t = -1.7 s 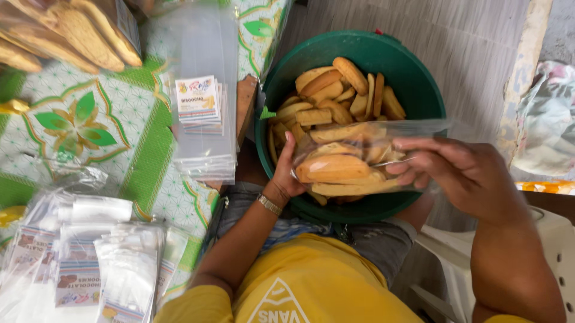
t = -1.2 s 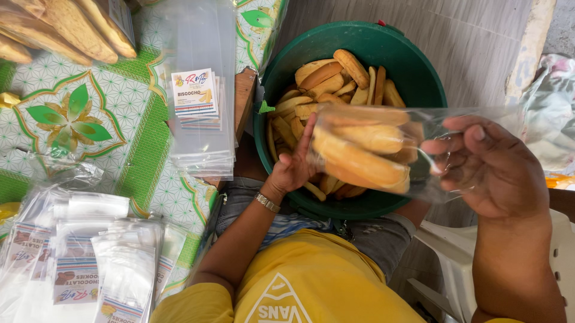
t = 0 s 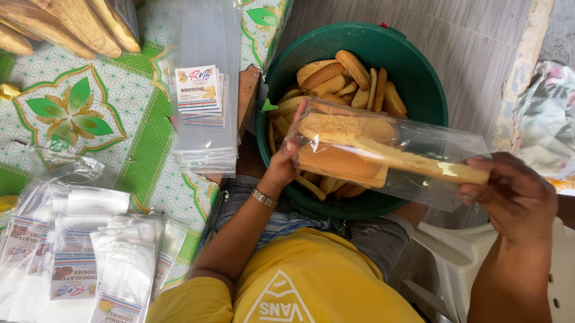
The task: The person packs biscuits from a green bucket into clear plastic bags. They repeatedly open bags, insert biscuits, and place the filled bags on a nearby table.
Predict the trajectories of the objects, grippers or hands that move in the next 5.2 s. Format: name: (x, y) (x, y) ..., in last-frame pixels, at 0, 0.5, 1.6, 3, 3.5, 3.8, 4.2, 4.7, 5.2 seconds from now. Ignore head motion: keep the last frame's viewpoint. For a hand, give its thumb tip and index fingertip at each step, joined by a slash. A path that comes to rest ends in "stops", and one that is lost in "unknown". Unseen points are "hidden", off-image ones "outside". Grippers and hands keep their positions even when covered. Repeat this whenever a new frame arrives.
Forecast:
clear plastic bag of biscuits: (382, 154) (390, 175) (385, 175) (377, 173) (389, 181) (389, 178) (386, 182) (382, 179) (384, 174)
left hand: (289, 142)/(304, 102) (311, 155)/(320, 110) (312, 147)/(324, 116) (301, 138)/(325, 132) (302, 139)/(328, 122) (293, 134)/(325, 127) (308, 147)/(329, 135) (310, 144)/(336, 148) (307, 147)/(326, 138)
right hand: (468, 186)/(473, 168) (404, 183)/(411, 169) (395, 188)/(388, 171) (385, 196)/(380, 186) (385, 183)/(389, 165) (435, 162)/(447, 157) (394, 182)/(387, 179) (392, 195)/(387, 179) (387, 182)/(383, 158)

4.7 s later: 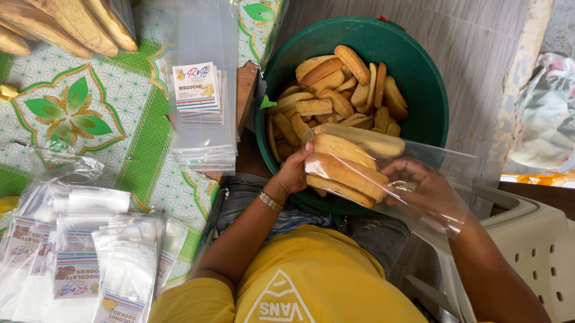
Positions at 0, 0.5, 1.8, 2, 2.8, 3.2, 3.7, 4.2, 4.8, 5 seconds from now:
clear plastic bag of biscuits: (382, 175) (383, 170) (393, 184) (394, 184) (391, 184) (372, 160) (377, 146) (387, 164) (377, 157) (379, 153)
left hand: (309, 141)/(335, 144) (306, 143)/(326, 135) (329, 176)/(329, 119) (329, 176)/(329, 118) (306, 136)/(332, 128) (290, 129)/(332, 137) (285, 128)/(336, 132) (302, 133)/(334, 135) (296, 128)/(329, 128) (298, 128)/(329, 129)
right hand: (391, 192)/(387, 175) (387, 178)/(382, 153) (385, 202)/(386, 181) (399, 198)/(407, 189) (414, 192)/(401, 179) (445, 181)/(416, 160) (401, 176)/(396, 147) (395, 188)/(394, 177) (418, 157)/(415, 151) (403, 156)/(397, 156)

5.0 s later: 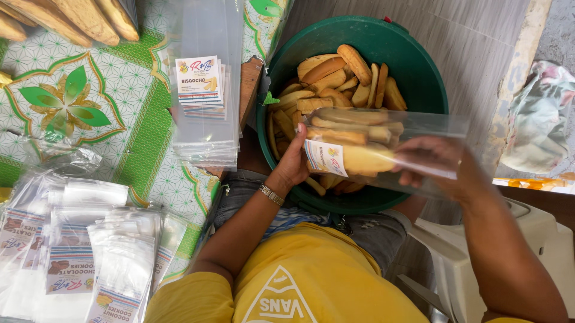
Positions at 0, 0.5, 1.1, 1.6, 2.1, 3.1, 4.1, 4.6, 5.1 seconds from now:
clear plastic bag of biscuits: (379, 151) (362, 151) (364, 175) (359, 176) (365, 163) (364, 157) (355, 145) (318, 117) (323, 167)
left hand: (299, 125)/(329, 126) (284, 122)/(328, 126) (282, 136)/(326, 133) (294, 131)/(336, 136) (298, 131)/(335, 136) (300, 132)/(328, 135) (280, 121)/(319, 122) (257, 115)/(297, 110) (256, 128)/(290, 123)
right hand: (403, 154)/(398, 154) (460, 164)/(437, 151) (396, 176)/(367, 139) (391, 158)/(356, 139) (372, 143)/(343, 124) (374, 164)/(360, 154) (479, 137)/(438, 124) (353, 171)/(352, 159) (436, 143)/(441, 125)

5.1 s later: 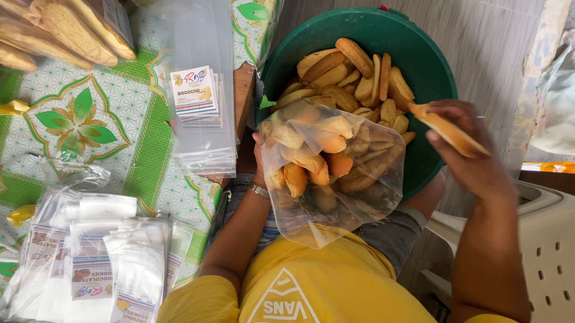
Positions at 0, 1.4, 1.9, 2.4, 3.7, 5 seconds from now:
clear plastic bag of biscuits: (323, 166) (334, 157) (346, 166) (357, 177) (377, 179) (361, 145)
small bunch of long golden biscuits: (448, 131) (398, 157) (384, 159) (365, 171) hidden hidden
left hand: (253, 133)/(287, 125) (258, 153)/(280, 124) (266, 159)/(279, 118) (277, 171)/(291, 120) (300, 173)/(308, 128) (270, 142)/(324, 135)
right hand: (429, 135)/(434, 115) (405, 178)/(451, 162) (420, 181)/(421, 152) (388, 197)/(382, 180) (391, 201)/(389, 190) (425, 177)/(418, 167)

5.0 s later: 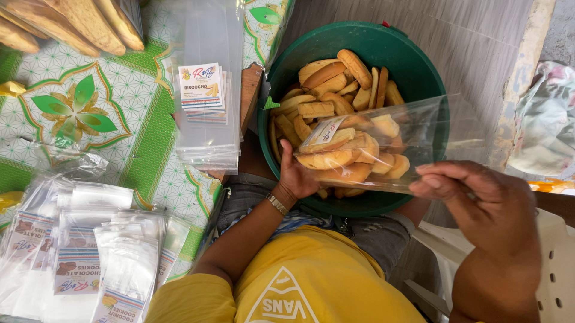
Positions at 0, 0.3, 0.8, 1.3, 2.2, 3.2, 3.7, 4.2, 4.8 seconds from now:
clear plastic bag of biscuits: (373, 148) (386, 166) (393, 182) (392, 179) (393, 181) (386, 168) (382, 160) (384, 158) (367, 129)
left hand: (280, 139)/(332, 138) (293, 140)/(329, 139) (310, 136)/(340, 147) (309, 136)/(326, 131) (311, 137)/(329, 133) (324, 150)/(340, 159) (314, 146)/(334, 153) (312, 143)/(331, 143) (303, 134)/(326, 131)
right hand: (438, 181)/(431, 172) (438, 182)/(410, 167) (391, 188)/(381, 165) (419, 202)/(420, 189) (401, 194)/(397, 174) (384, 178)/(381, 159) (369, 189)/(360, 167) (390, 178)/(390, 177) (402, 184)/(400, 168)

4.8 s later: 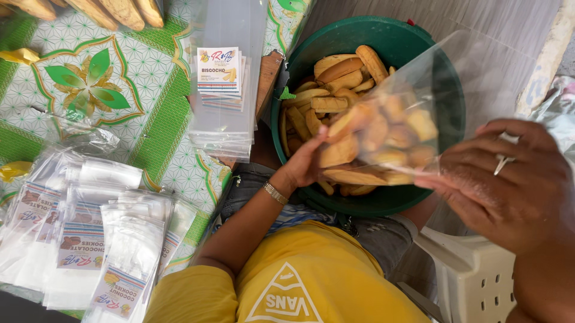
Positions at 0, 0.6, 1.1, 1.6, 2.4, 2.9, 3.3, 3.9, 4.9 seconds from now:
clear plastic bag of biscuits: (386, 130) (341, 130) outside (34, 44) stops
empty clear bag with biscocho label: (225, 72) (225, 72) (225, 72) (224, 67) (384, 155) (376, 151) (358, 152) (375, 172) (373, 195)
left hand: (321, 129)/(344, 128) (276, 190)/(294, 169) outside (209, 79)/(183, 70) (355, 163)/(358, 148) (361, 116)/(360, 127) (354, 124)/(355, 146) (370, 152)/(364, 156) (378, 186)/(377, 179)
right hand: (426, 188)/(427, 171) (454, 181)/(455, 155) (467, 156)/(487, 136) (435, 175)/(442, 157) (419, 131)/(437, 100) (390, 128)/(400, 122) (352, 135)/(357, 143) (397, 133)/(398, 141) (401, 152)/(399, 160)

